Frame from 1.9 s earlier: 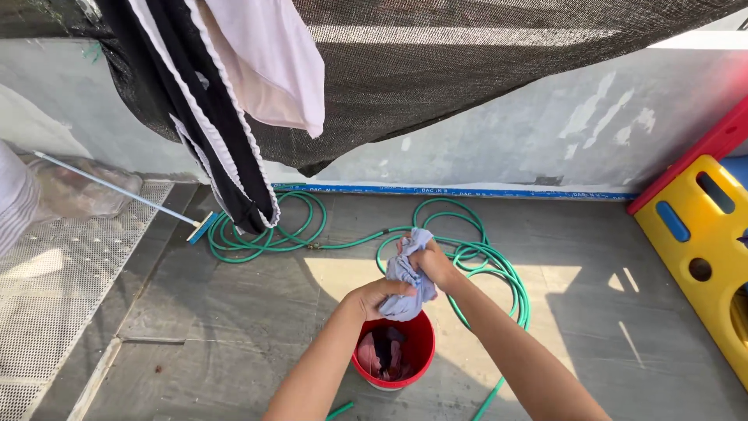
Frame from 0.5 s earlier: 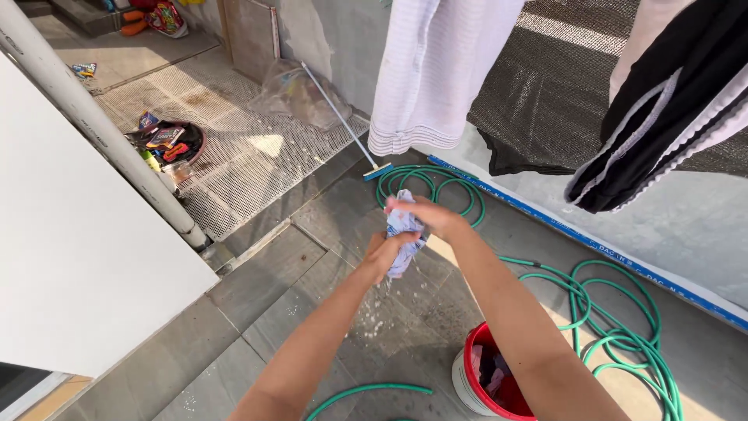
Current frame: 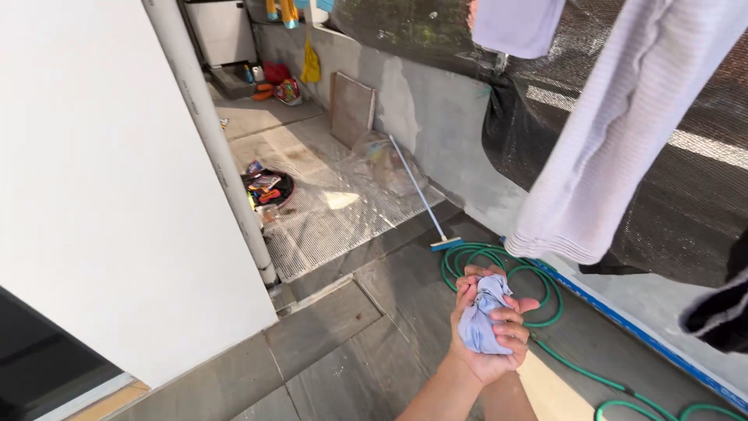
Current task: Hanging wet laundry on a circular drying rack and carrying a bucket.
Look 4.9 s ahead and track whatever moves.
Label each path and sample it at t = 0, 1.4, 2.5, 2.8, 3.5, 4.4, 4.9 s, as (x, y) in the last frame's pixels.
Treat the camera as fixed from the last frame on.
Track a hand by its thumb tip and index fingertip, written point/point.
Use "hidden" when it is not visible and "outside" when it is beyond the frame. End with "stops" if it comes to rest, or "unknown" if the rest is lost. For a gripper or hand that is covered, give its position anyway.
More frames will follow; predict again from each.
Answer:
light blue star-print T-shirt: (486, 313) (459, 273) (530, 325) (519, 325) (548, 328) (490, 380) outside
light blue star-print shorts: (482, 327) (447, 281) (502, 343) (484, 326) (463, 346) (392, 328) (321, 394)
left hand: (465, 284)/(508, 302) (461, 299)/(433, 274) (523, 341)/(514, 310) (490, 320)/(492, 306) (477, 323)/(463, 309) (437, 304)/(422, 274) (367, 348)/(357, 324)
right hand: (540, 304)/(507, 281) (459, 265)/(456, 262) (526, 319)/(557, 292) (549, 313)/(544, 302) (584, 294)/(590, 294) (591, 409)/(572, 383) (626, 407)/(605, 395)

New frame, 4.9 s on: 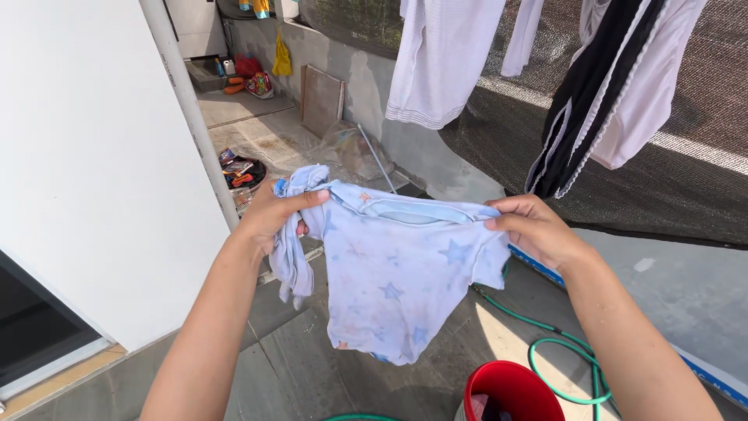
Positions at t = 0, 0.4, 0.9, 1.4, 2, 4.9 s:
light blue star-print T-shirt: (400, 271) (417, 297) (394, 252) (362, 182) (311, 169) outside
light blue star-print shorts: (294, 234) (319, 240) (330, 261) (306, 193) (232, 152) outside
left hand: (326, 196)/(320, 194) (346, 233)/(328, 212) (369, 248)/(374, 227) (338, 168)/(342, 160) (264, 129)/(278, 113) outside
right hand: (490, 225)/(481, 224) (407, 230)/(408, 239) (410, 219)/(387, 213) (367, 133)/(350, 107) (379, 78)/(383, 71) outside

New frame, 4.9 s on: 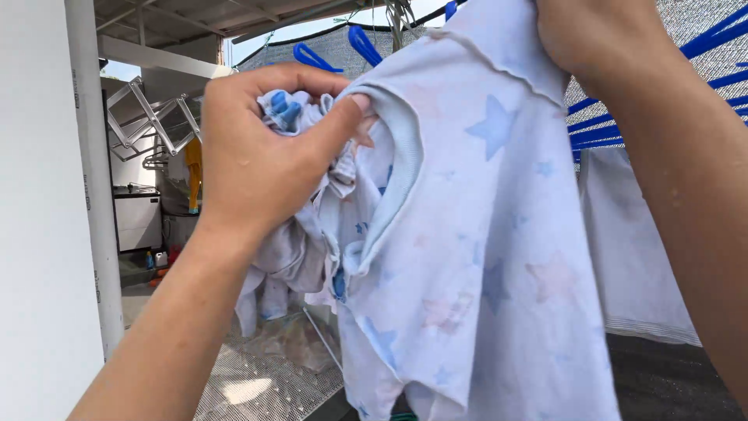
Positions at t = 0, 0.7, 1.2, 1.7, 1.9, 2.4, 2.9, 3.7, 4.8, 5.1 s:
light blue star-print T-shirt: (473, 222) (467, 246) (519, 259) (464, 294) (438, 287) (422, 263) (442, 262) (391, 274) (364, 279) (358, 269)
light blue star-print shorts: (286, 234) (368, 232) (424, 335) (414, 383) (339, 395) (345, 310) (346, 237) (230, 308) (183, 314) (233, 285)
blue circular drying rack: (549, 146) (549, 146) (549, 146) (549, 146) (535, 171) (538, 172) (571, 168) (585, 164) (527, 156) (528, 160)
left hand: (360, 103)/(350, 94) (445, 143)/(431, 145) (483, 292)/(486, 249) (458, 312)/(441, 311) (427, 299)/(391, 269) (439, 227)/(441, 206) (407, 191)/(412, 179) (321, 204)/(312, 177) (295, 235)/(288, 210) (316, 226)/(303, 207)
right hand: outside/(522, 8) (498, 117)/(505, 115) (491, 107)/(499, 104) (468, 125)/(474, 126) (459, 138)/(467, 135) (460, 151)/(469, 152) (478, 136)/(483, 135) (404, 57)/(411, 63) (415, 133)/(422, 139) (426, 152)/(432, 153)

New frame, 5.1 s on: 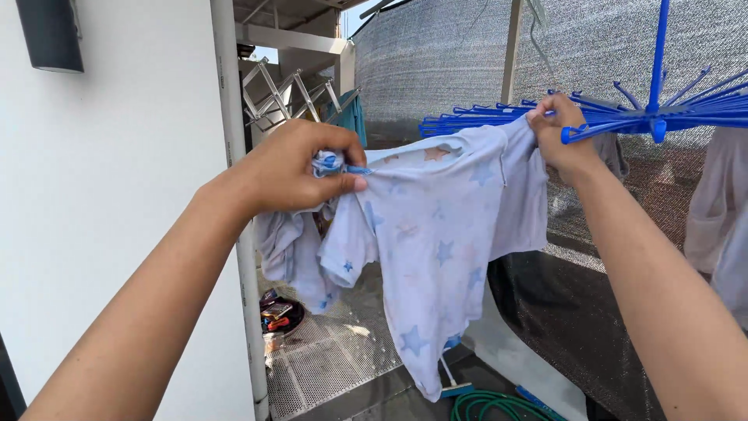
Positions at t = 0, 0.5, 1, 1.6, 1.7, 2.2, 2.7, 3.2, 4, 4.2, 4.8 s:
light blue star-print T-shirt: (430, 240) (444, 287) (426, 277) (420, 212) (420, 219) (517, 253) (442, 227) (422, 277) (520, 216) (525, 205) (545, 237)
light blue star-print shorts: (294, 240) (353, 255) (390, 245) (382, 210) (383, 217) (374, 320) (359, 287) (314, 356) (416, 173) (412, 160) (445, 192)
blue circular drying rack: (651, 119) (613, 127) (575, 125) (614, 123) (617, 125) (645, 122) (622, 131) (607, 133) (641, 120) (639, 111) (611, 115)
left hand: (372, 192)/(364, 172) (419, 179)/(409, 170) (420, 155)/(427, 147) (421, 104)/(420, 113) (433, 111)/(432, 119) (474, 262)/(468, 243) (414, 270)/(417, 264) (358, 303)/(377, 274) (462, 85)/(476, 75) (494, 65)/(507, 54) (554, 132)/(560, 67)
right hand: (529, 114)/(538, 116) (451, 137)/(459, 139) (425, 131)/(421, 127) (463, 101)/(461, 112) (471, 100)/(473, 108) (516, 95)/(525, 99) (480, 136)/(463, 141) (435, 144)/(433, 138) (582, 96)/(580, 100) (608, 77)/(600, 78) (590, 104)/(587, 101)

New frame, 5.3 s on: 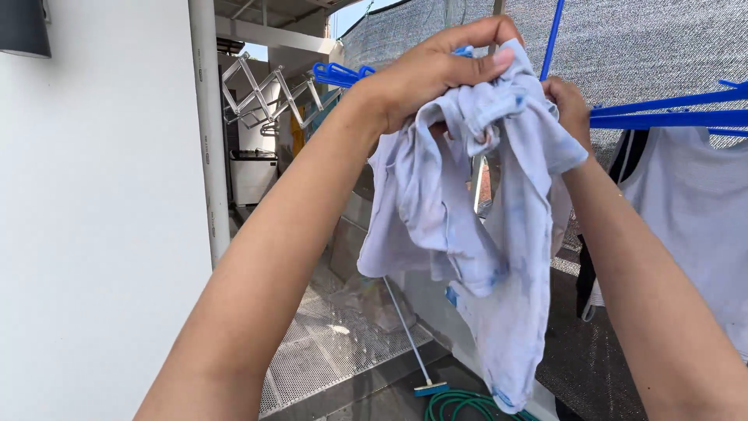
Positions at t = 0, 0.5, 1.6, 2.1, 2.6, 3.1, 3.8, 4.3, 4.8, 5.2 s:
light blue star-print T-shirt: (514, 234) (528, 221) (515, 223) (451, 202) (407, 185) stops
light blue star-print shorts: (438, 193) (473, 179) (483, 199) (371, 208) (375, 339) (379, 351) (343, 382) (369, 373) outside outside
blue circular drying rack: (543, 117) (564, 112) (563, 122) (543, 127) stops
left hand: (521, 68)/(518, 75) (517, 70)/(524, 70) (533, 100)/(505, 93) (405, 75)/(391, 78) (426, 237)/(414, 258) (371, 321)/(378, 302) (325, 315)/(335, 311) (391, 280)/(394, 260) outside outside
right hand: (518, 110)/(534, 101) (567, 87)/(556, 74) (583, 89)/(536, 98) (513, 154)/(530, 121) (424, 307)/(429, 277) (428, 298)/(421, 293) (406, 308)/(399, 309) (409, 307)/(410, 299) (595, 374)/(625, 323) outside/(668, 376)

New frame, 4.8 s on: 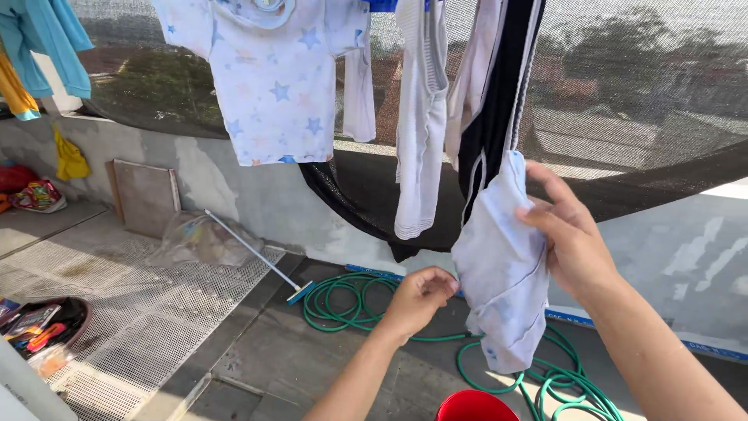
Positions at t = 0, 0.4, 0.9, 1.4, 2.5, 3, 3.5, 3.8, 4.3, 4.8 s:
light blue star-print shorts: (505, 269) (509, 279) (499, 297) (497, 305) (494, 308) (570, 337) (594, 304) (616, 253) (641, 215) (630, 194)
blue circular drying rack: (383, 3) (383, 3) hidden hidden hidden outside outside outside outside hidden
left hand: (453, 286)/(453, 287) (475, 275)/(488, 281) (450, 275)/(459, 284) (459, 326)/(442, 321) (381, 294)/(372, 283) outside outside outside outside unknown
right hand: (520, 216)/(524, 171) (509, 270)/(530, 200) (537, 261)/(549, 240) (523, 283)/(535, 255) (529, 285)/(538, 263) (577, 338)/(572, 327) (592, 295)/(588, 291) (624, 208)/(615, 203) (646, 138)/(648, 150) (678, 93)/(640, 99)

